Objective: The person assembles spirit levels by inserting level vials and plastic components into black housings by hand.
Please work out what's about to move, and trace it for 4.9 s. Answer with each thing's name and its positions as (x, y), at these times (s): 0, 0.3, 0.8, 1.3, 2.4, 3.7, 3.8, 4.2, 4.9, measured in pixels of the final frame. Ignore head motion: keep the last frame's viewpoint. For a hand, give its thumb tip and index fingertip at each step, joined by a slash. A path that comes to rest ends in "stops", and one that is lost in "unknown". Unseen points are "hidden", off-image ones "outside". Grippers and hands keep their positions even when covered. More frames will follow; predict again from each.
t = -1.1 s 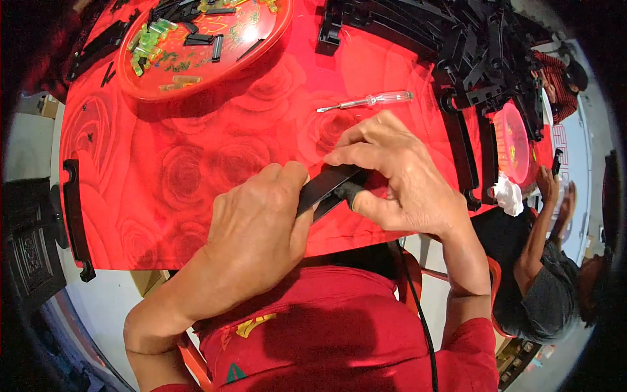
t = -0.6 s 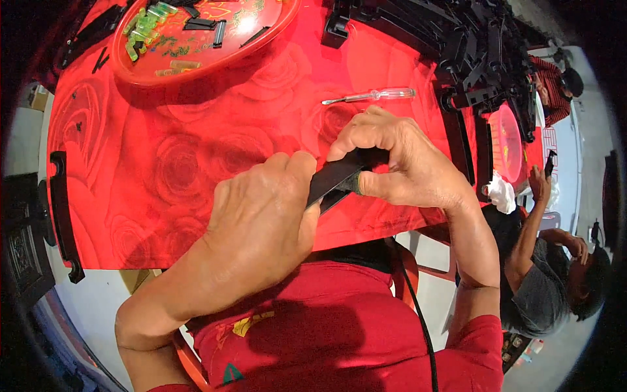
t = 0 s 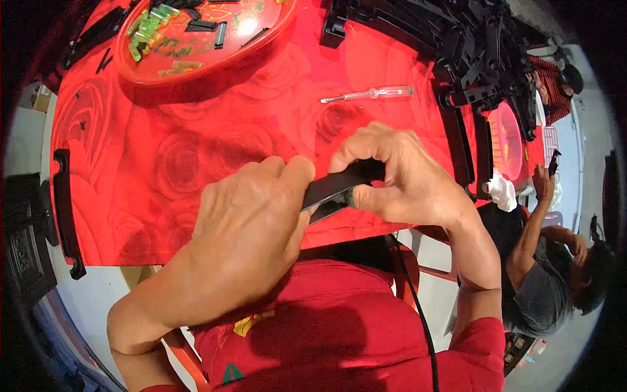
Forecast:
long black plastic level housing: (316, 193) (305, 183) (305, 180) (304, 181) (306, 188) (307, 191) stops
clear-handled tester screwdriver: (368, 94) (368, 94) (376, 120) (385, 161) (367, 161) (375, 172) (376, 174) (375, 178) (370, 171)
left hand: (295, 206)/(295, 185) (284, 190)/(284, 169) (293, 191)/(290, 166) (279, 214)/(284, 196) (288, 213)/(301, 204) (287, 218)/(304, 205) stops
right hand: (353, 190)/(347, 173) (361, 182)/(347, 158) (388, 98)/(380, 80) (476, 127)/(421, 182) (440, 163)/(400, 203) (391, 199)/(408, 204) (389, 208)/(405, 208) (400, 203)/(402, 217) (422, 177)/(399, 215)

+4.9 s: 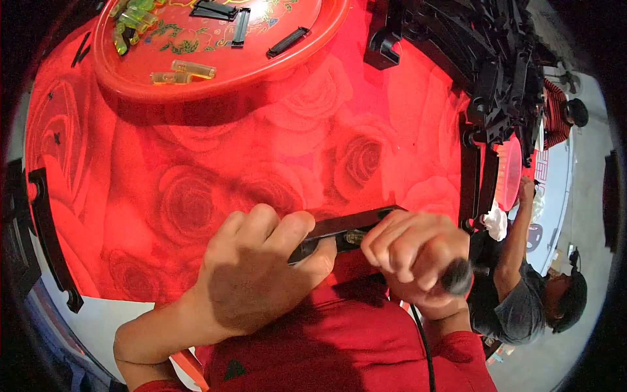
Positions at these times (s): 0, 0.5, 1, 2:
long black plastic level housing: (329, 232) (323, 229) (311, 233) (335, 187)
clear-handled tester screwdriver: (411, 250) (413, 229) (400, 232) (412, 246)
left hand: (304, 254)/(324, 249) (303, 250)/(318, 242) (291, 261)/(304, 252) (269, 218)/(260, 196)
right hand: (464, 291)/(423, 281) (480, 207)/(431, 244) (378, 231)/(372, 215) (379, 234)/(387, 230)

